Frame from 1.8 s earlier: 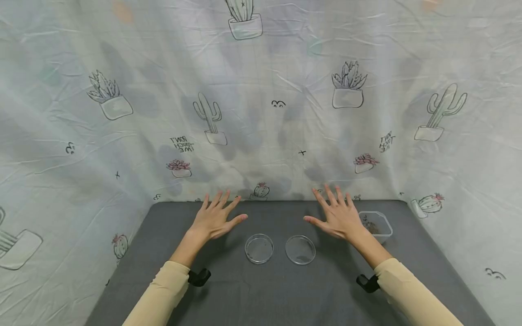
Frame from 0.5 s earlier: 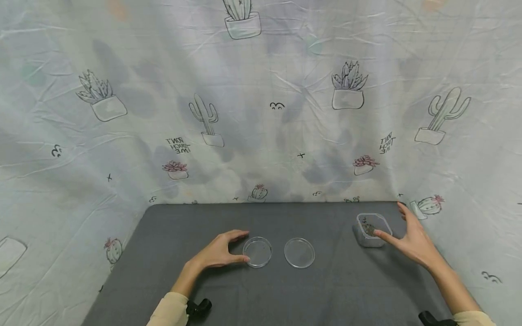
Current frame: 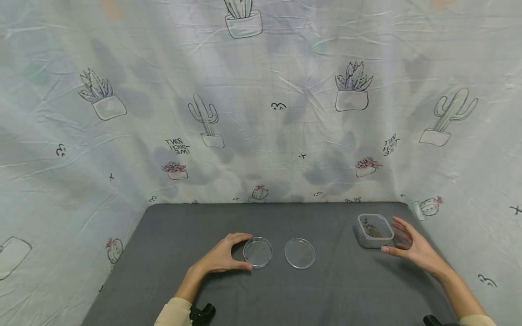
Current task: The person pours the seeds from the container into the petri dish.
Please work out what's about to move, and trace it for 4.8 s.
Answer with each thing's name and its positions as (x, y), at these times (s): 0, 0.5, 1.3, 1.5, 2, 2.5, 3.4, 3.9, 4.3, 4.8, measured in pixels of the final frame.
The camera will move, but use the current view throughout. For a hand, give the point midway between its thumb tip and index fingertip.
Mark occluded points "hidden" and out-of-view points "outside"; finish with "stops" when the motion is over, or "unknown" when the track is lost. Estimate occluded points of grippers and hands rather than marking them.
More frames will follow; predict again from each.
clear square plastic seed container: (374, 231) (374, 231) (373, 237) (371, 235) (352, 228) (310, 222) (283, 233) (280, 233) (275, 235) (270, 232)
right hand: (389, 233) (382, 235) (379, 239) (376, 236) (356, 230) (317, 221) (282, 229) (274, 230) (270, 231) (264, 229)

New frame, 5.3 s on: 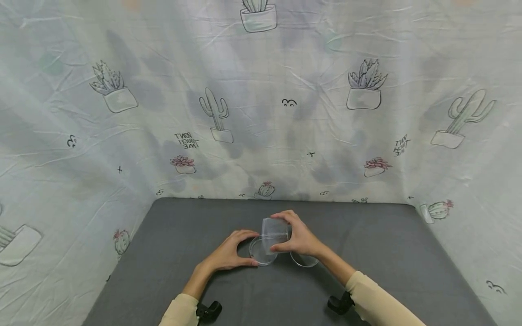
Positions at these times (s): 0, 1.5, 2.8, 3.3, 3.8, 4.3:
clear square plastic seed container: (276, 235) (273, 235) (279, 233) (290, 226) (324, 218) (365, 220)
right hand: (268, 234) (264, 236) (271, 232) (287, 226) (328, 219) (370, 221)

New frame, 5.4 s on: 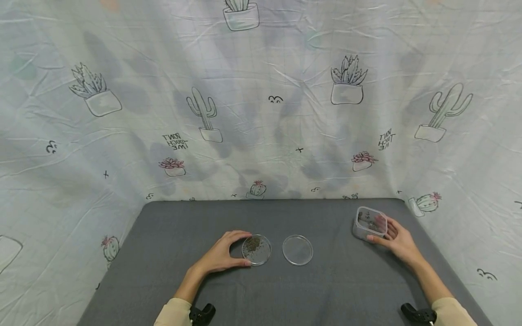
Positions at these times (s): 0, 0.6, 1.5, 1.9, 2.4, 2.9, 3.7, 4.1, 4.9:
clear round petri dish lid: (298, 250) (298, 250) (298, 250) (298, 250) (298, 250) (297, 247) (289, 241) (285, 242) (279, 238)
right hand: (375, 227) (382, 237) (338, 252) (315, 250) (304, 249) (299, 248) (291, 242) (287, 243) (276, 236)

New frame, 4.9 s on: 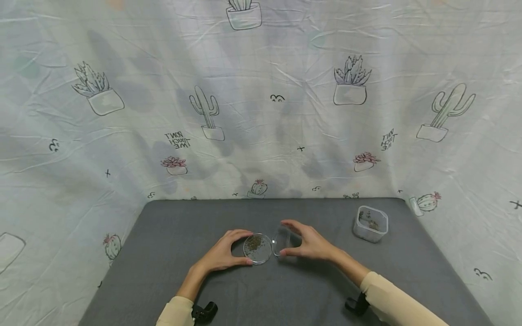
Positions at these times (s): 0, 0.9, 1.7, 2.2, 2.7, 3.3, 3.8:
clear round petri dish lid: (281, 241) (266, 242) (261, 245) (258, 245) (257, 246) (255, 250) (256, 250)
right hand: (278, 238) (261, 239) (255, 243) (252, 246) (250, 248) (246, 253) (247, 252)

